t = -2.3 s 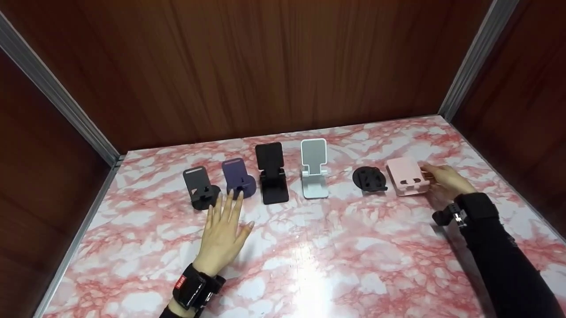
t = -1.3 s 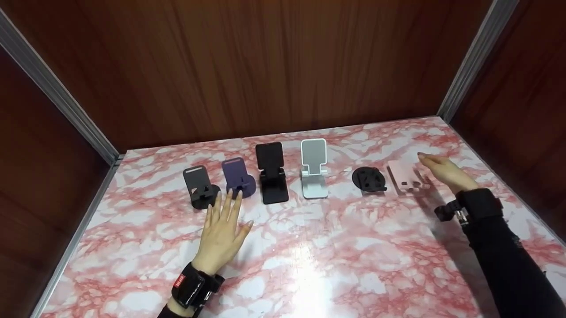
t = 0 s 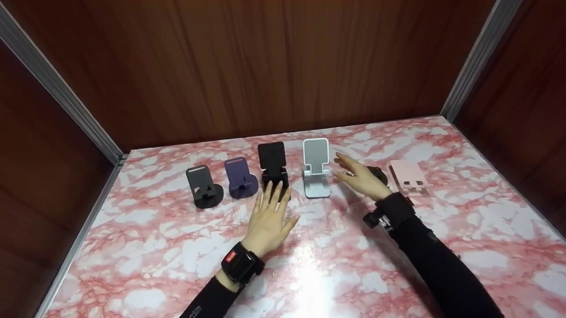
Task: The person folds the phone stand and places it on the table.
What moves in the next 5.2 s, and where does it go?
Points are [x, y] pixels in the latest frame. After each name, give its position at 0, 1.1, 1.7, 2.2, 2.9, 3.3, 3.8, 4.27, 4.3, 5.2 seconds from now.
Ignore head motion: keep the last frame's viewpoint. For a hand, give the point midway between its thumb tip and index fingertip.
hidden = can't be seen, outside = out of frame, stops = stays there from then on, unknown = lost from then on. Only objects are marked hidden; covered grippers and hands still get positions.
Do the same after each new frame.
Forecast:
white folding phone stand: [317, 169] [317, 168] [320, 164] [318, 171] [315, 182] [315, 184] [315, 184] [314, 184] [314, 184] [320, 189]
left hand: [298, 198] [305, 201] [301, 196] [302, 188] [309, 196] [311, 200] [311, 201] [312, 201] [312, 201] [316, 204]
right hand: [339, 160] [328, 157] [330, 152] [330, 158] [327, 170] stops

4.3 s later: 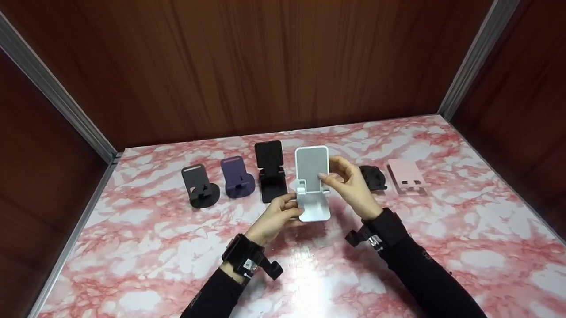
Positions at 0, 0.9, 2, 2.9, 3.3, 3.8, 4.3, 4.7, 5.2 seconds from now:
white folding phone stand: [312, 184] [318, 188] [314, 192] [303, 182] [300, 180] [302, 181] [306, 178] [325, 168] [336, 175]
left hand: [310, 200] [314, 204] [306, 188] [300, 186] [297, 186] [299, 189] [299, 186] [294, 184] [288, 185]
right hand: [323, 167] [325, 169] [319, 180] [322, 167] [317, 180] unknown

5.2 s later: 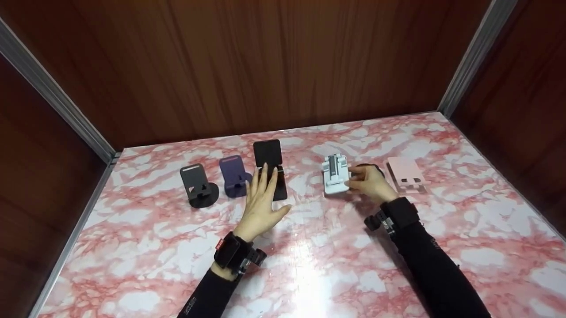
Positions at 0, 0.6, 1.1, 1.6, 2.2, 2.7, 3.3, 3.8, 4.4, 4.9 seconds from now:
black rectangular folding phone stand: [270, 165] [270, 165] [270, 165] [270, 165] [270, 165] [270, 165] [272, 170] [273, 171] [280, 176] [293, 180]
left hand: [288, 184] [290, 186] [290, 186] [287, 185] [281, 174] [270, 156] [264, 150] [265, 150] [272, 151] [283, 153]
right hand: [351, 173] [351, 174] [351, 169] [347, 161] [335, 169] [331, 172] [329, 175] [329, 173] [328, 175] [317, 181]

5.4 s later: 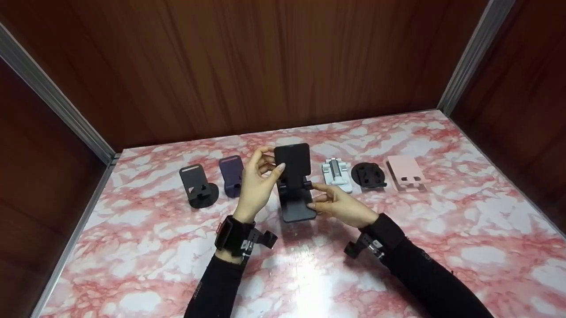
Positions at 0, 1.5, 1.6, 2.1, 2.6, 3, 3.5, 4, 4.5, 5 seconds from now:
black rectangular folding phone stand: [295, 182] [297, 183] [297, 183] [297, 183] [298, 183] [302, 184] [307, 186] stops
left hand: [285, 154] [288, 157] [287, 157] [286, 158] [287, 160] [291, 164] [295, 169] [295, 174] [300, 175] [288, 167]
right hand: [314, 192] [318, 192] [317, 192] [316, 191] [316, 190] [320, 187] [329, 169] [321, 174] stops

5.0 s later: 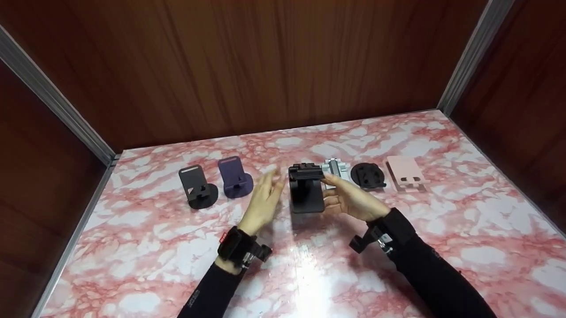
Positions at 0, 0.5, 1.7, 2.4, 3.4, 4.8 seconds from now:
left hand: [287, 168] [294, 176] [296, 182] [296, 184] [299, 190] [302, 180]
right hand: [323, 174] [320, 178] [318, 184] [321, 182] [322, 183] [342, 169]

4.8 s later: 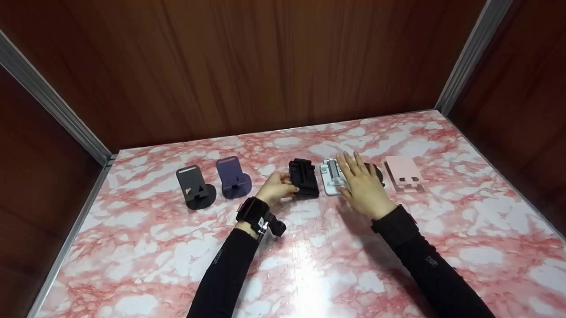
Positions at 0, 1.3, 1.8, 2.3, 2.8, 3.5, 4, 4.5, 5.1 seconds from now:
purple phone stand: [233, 178] [233, 178] [233, 178] [233, 178] [233, 178] [232, 177] [231, 182] [235, 184] [255, 181]
left hand: [300, 181] [291, 168] [269, 174] [247, 169] [228, 165] [228, 171] [228, 174] [232, 177] [252, 173]

